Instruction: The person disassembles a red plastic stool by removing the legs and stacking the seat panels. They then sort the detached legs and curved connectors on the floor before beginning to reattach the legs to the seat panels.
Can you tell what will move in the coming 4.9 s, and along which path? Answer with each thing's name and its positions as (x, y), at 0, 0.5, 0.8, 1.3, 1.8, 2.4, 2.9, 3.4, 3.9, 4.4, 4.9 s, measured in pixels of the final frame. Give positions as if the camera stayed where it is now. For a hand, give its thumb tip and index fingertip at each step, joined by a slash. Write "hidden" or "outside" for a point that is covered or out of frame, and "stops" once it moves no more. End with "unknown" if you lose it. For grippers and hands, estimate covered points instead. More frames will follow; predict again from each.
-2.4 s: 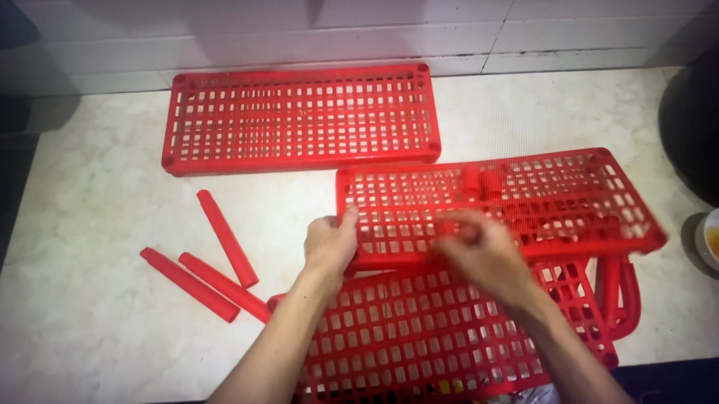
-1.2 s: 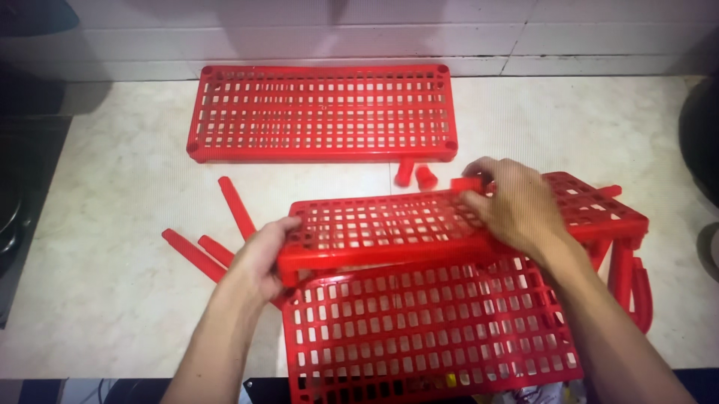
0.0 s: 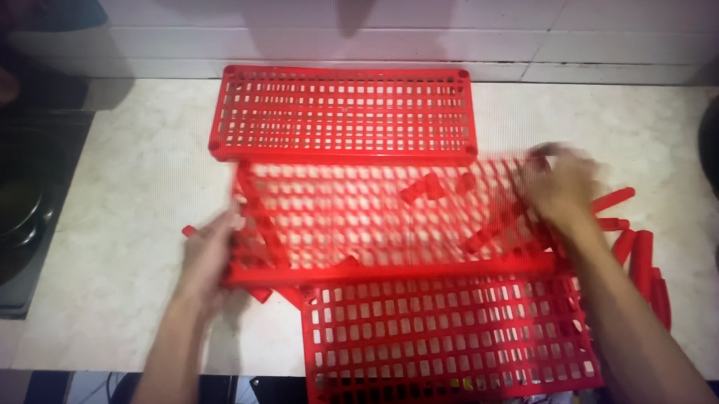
red plastic grid panel: (395, 219) (368, 149) (366, 129) (359, 108) (355, 112) (355, 112) (355, 112) (355, 112) (355, 112) hidden hidden
red plastic grid panel: (449, 337) (449, 337) (449, 337) (449, 337) (454, 335) (473, 328) (463, 302) (454, 270) (398, 209) (372, 118) (361, 95)
left hand: (236, 214)/(247, 211) (194, 147)/(223, 150) (220, 157)/(197, 153) (344, 268)/(331, 259) (355, 318)/(334, 280) (356, 295)/(338, 271) (336, 229)/(318, 223) (302, 188)/(281, 204) (243, 120)/(236, 147) (217, 149)/(192, 147) (308, 215)/(296, 205)
right hand: (525, 162)/(544, 150) (536, 177)/(520, 180) (515, 166)/(495, 164) (503, 138)/(490, 140) (509, 167)/(510, 157) (611, 240)/(615, 235) (637, 242)/(636, 244) (631, 224)/(627, 213) (574, 224)/(563, 215) (540, 155)/(524, 144) (516, 101)/(508, 98)

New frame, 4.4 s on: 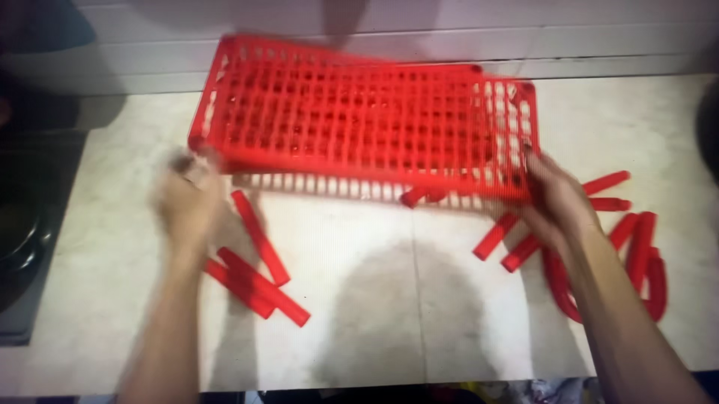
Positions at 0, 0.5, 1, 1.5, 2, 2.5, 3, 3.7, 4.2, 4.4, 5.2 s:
red plastic grid panel: (365, 121) (353, 98) (347, 104) (354, 105) stops
straight red plastic tube: (259, 236) (259, 236) (259, 236) (275, 231) (352, 236) (414, 246) (419, 237) (504, 216) stops
straight red plastic tube: (265, 287) (265, 287) (276, 289) (274, 278) (342, 265) (388, 272) (399, 276) (432, 264) (468, 184) stops
straight red plastic tube: (234, 284) (234, 284) (225, 265) (252, 260) (333, 249) (391, 261) (442, 299) (506, 275) (539, 226) (566, 224) (566, 224)
straight red plastic tube: (638, 256) (638, 256) (638, 256) (638, 256) (638, 256) (638, 256) (638, 256) (638, 256) (638, 256) (638, 256) (669, 248)
left hand: (208, 156)/(182, 155) (304, 221)/(291, 210) (282, 266)/(239, 251) (299, 274)/(269, 257) (359, 286)/(329, 241) (394, 298)/(366, 261) (418, 273)/(415, 268) (460, 247)/(437, 248) (478, 241)/(442, 191) (469, 242)/(443, 197) (434, 247)/(408, 209)
right hand: (534, 154)/(518, 144) (509, 101)/(500, 98) (493, 109)/(496, 117) (519, 140)/(522, 135) (499, 199)/(497, 190) (449, 256)/(444, 245) (442, 257)/(436, 254) (495, 232)/(498, 230) (509, 242)/(504, 236) (537, 248)/(534, 240) (546, 269)/(602, 245)

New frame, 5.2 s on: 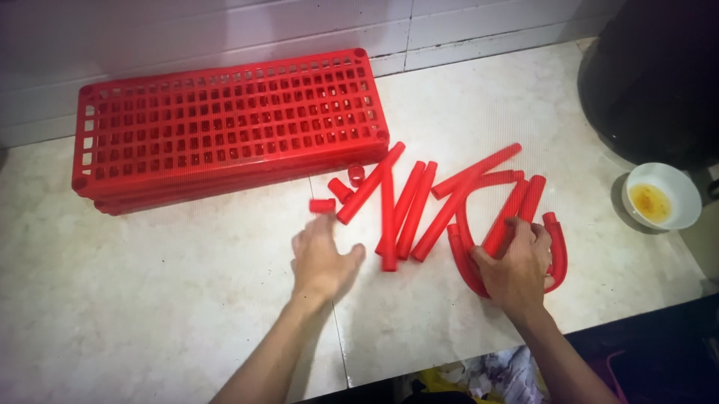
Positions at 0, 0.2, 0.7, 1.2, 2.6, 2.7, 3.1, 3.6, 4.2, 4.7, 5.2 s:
straight red plastic tube: (417, 210) (417, 210) (417, 210) (417, 210) (417, 210) (417, 210) (417, 210) (419, 204) (428, 205) stops
straight red plastic tube: (389, 219) (389, 219) (388, 225) (385, 216) (385, 216) (385, 216) (385, 216) (383, 212) (402, 198) stops
straight red plastic tube: (401, 208) (401, 208) (401, 208) (401, 208) (401, 208) (401, 208) (401, 208) (399, 205) (414, 202) stops
straight red plastic tube: (444, 218) (444, 218) (444, 218) (444, 218) (444, 218) (444, 218) (444, 218) (444, 218) (451, 188) (456, 197) (456, 197)
straight red plastic tube: (504, 220) (505, 214) (500, 190) (499, 191) (513, 184) stops
straight red plastic tube: (526, 220) (523, 215) (517, 190) (523, 180) (531, 183) stops
U-shaped red plastic handle: (464, 229) (464, 229) (464, 229) (464, 229) (464, 214) (463, 216) (465, 219) (465, 219) (465, 219) (466, 224) (390, 208)
short red plastic foot cap: (322, 206) (322, 206) (322, 206) (327, 234) (368, 266) (367, 266) (373, 274) (374, 275) (380, 279) (389, 253) (397, 254)
left hand: (359, 249)/(330, 215) (375, 252)/(349, 218) (390, 281)/(372, 233) (369, 276)/(339, 226) (369, 278)/(361, 249) (369, 282)/(362, 250) (374, 285)/(366, 265) (330, 239)/(315, 218) (388, 297)/(369, 259) (393, 262)/(374, 231) (383, 222)/(377, 222)
right hand: (470, 250)/(515, 218) (483, 249)/(518, 216) (476, 213)/(513, 189) (467, 220)/(491, 199) (471, 222)/(476, 214) (476, 232)/(483, 223) (455, 267)/(464, 251) (394, 275)/(384, 230) (439, 251)/(447, 214) (483, 257)/(488, 237) (439, 240)/(431, 231)

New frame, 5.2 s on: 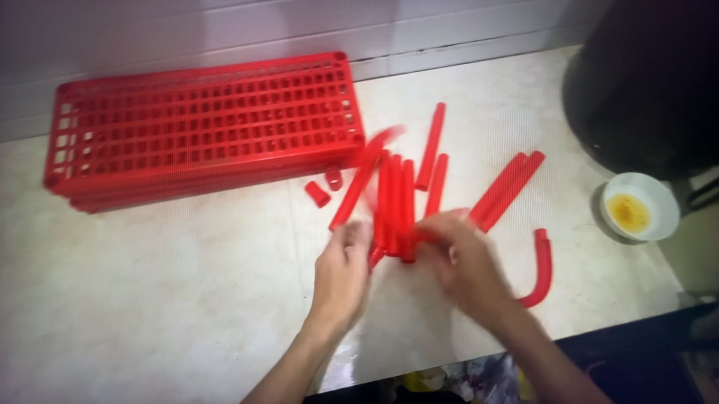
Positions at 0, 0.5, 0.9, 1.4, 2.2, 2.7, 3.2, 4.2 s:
straight red plastic tube: (355, 187) (355, 187) (355, 187) (355, 187) (355, 187) (355, 187) (355, 187) (377, 184)
straight red plastic tube: (495, 191) (495, 191) (495, 191) (495, 191) (495, 191) (495, 191) (495, 191) (457, 147)
straight red plastic tube: (512, 192) (512, 192) (512, 192) (512, 192) (512, 192) (512, 192) (512, 192) (470, 166)
U-shaped red plastic handle: (373, 213) (299, 261) (289, 280) (310, 283) (288, 279) (252, 270) (236, 264) (236, 264)
U-shaped red plastic handle: (503, 305) (507, 304) (505, 306) (327, 289) (285, 289) (255, 283) (254, 274) (254, 274)
short red plastic foot cap: (376, 257) (376, 257) (376, 257) (376, 257) (376, 257) (376, 257) (376, 257) (392, 254)
left hand: (367, 227)/(362, 226) (307, 248)/(312, 247) (298, 266)/(305, 268) (325, 287)/(334, 278) (287, 263)/(296, 261) (271, 268)/(235, 262) (364, 237)/(341, 208) (408, 281)/(387, 207)
right hand: (423, 247)/(415, 238) (438, 277)/(463, 257) (456, 274)/(474, 264) (324, 266)/(331, 241) (388, 245)/(394, 223) (417, 254)/(446, 216) (424, 245)/(443, 212) (427, 165)/(448, 136)

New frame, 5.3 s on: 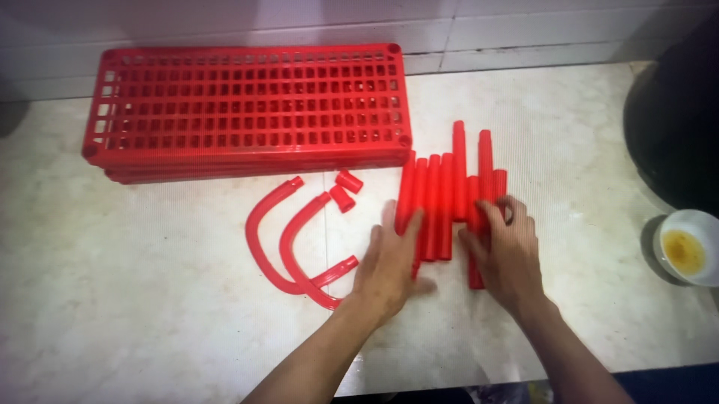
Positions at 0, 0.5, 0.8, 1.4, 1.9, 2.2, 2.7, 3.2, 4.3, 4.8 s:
straight red plastic tube: (406, 200) (406, 195) (407, 195) (414, 176) (412, 167) (412, 167) (412, 167) (412, 167) (408, 172) (410, 196)
straight red plastic tube: (418, 210) (419, 204) (421, 203) (428, 187) (415, 205) (412, 204) (425, 194) (433, 204) (421, 201) (424, 218)
straight red plastic tube: (433, 208) (433, 208) (433, 208) (433, 208) (433, 208) (433, 208) (433, 208) (433, 208) (437, 188) (438, 204)
straight red plastic tube: (474, 232) (474, 216) (479, 218) (484, 223) (476, 187) (482, 184) (482, 184) (482, 184) (476, 198) (478, 205)
straight red plastic tube: (486, 180) (488, 161) (488, 173) (498, 182) (497, 155) (497, 155) (497, 155) (497, 155) (489, 181) (488, 187)
straight red plastic tube: (500, 213) (503, 189) (504, 202) (513, 237) (502, 209) (511, 215) stops
short red plastic foot cap: hidden (412, 266) (421, 266) (424, 241) (405, 262) (399, 258) (375, 237) (366, 209) hidden hidden
short red plastic foot cap: (349, 182) (349, 182) (349, 182) (349, 182) (349, 182) (349, 182) (349, 182) (349, 178) (389, 223) (389, 223)
left hand: (428, 293)/(414, 210) (423, 291)/(406, 220) (432, 288)/(410, 219) (426, 260)/(413, 216) (409, 279)/(396, 241) (408, 263)/(390, 251) (387, 253)/(367, 234) (366, 225)/(353, 190) (441, 272)/(447, 206) (441, 307)/(439, 226)
right hand: (463, 232)/(485, 201) (463, 201)/(473, 169) (467, 205)/(472, 176) (478, 277)/(493, 217) (466, 235)/(484, 191) (426, 215)/(424, 182) (415, 218)/(407, 198) (435, 233)/(433, 203) (465, 232)/(492, 195) (449, 259)/(467, 190)

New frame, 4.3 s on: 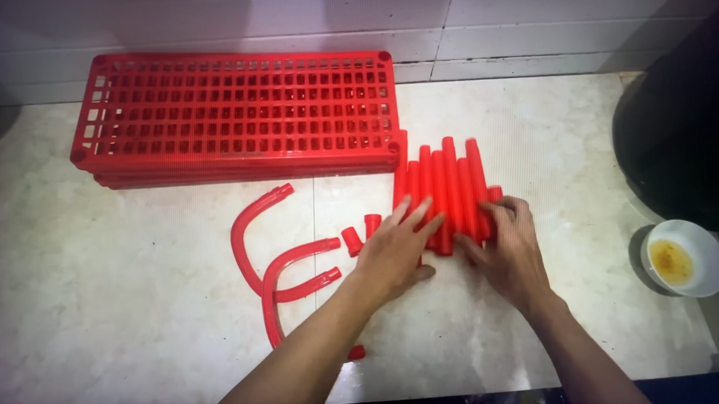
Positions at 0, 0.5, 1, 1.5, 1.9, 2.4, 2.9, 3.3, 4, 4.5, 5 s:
straight red plastic tube: (440, 202) (442, 216) (448, 224) (456, 203) (460, 203) (460, 201) (458, 189) (459, 186) (466, 196) stops
straight red plastic tube: (401, 180) (403, 203) (404, 207) (402, 204) (404, 203) (406, 199) (404, 186) (405, 185) stops
straight red plastic tube: (415, 208) (417, 225) (417, 227) (417, 222) (419, 223) (420, 220) (419, 204) (421, 204) (425, 209) stops
straight red plastic tube: (427, 196) (429, 212) (432, 226) (432, 223) (433, 222) (434, 219) (433, 205) (435, 205) (440, 209) stops
straight red plastic tube: (454, 186) (453, 190) (454, 196) (443, 204) (446, 203) (446, 201) (444, 189) (444, 188) (454, 207) stops
straight red plastic tube: (469, 205) (471, 212) (473, 220) (470, 224) (481, 231) (478, 229) (475, 210) (477, 203) (477, 206) (490, 206) (490, 206)
straight red plastic tube: (480, 189) (479, 195) (480, 198) (481, 203) (487, 205) (485, 203) (484, 194) (487, 199) (489, 202) (505, 208) (505, 208)
straight red plastic tube: (499, 224) (497, 225) (500, 225) (502, 227) (513, 228) (502, 210) (500, 197) (501, 200) (507, 209) (522, 217) (522, 217)
short red plastic foot cap: (353, 241) (353, 241) (353, 241) (353, 241) (353, 241) (353, 241) (353, 241) (353, 241) (353, 241) (353, 241) (373, 243)
left hand: (435, 278)/(440, 212) (434, 313)/(433, 233) (429, 297)/(432, 235) (425, 293)/(436, 238) (424, 304)/(433, 237) (417, 306)/(428, 233) (424, 270)/(426, 215) (436, 274)/(442, 219) (424, 267)/(420, 228) (323, 282)/(278, 229) (296, 275)/(273, 268)
right hand: (458, 239)/(485, 202) (443, 265)/(460, 197) (460, 292)/(453, 208) (456, 265)/(467, 220) (483, 304)/(490, 215) (487, 273)/(478, 203) (490, 268)/(467, 197) (502, 259)/(453, 201) (486, 265)/(465, 208) (370, 321)/(359, 226) (390, 257)/(380, 239)

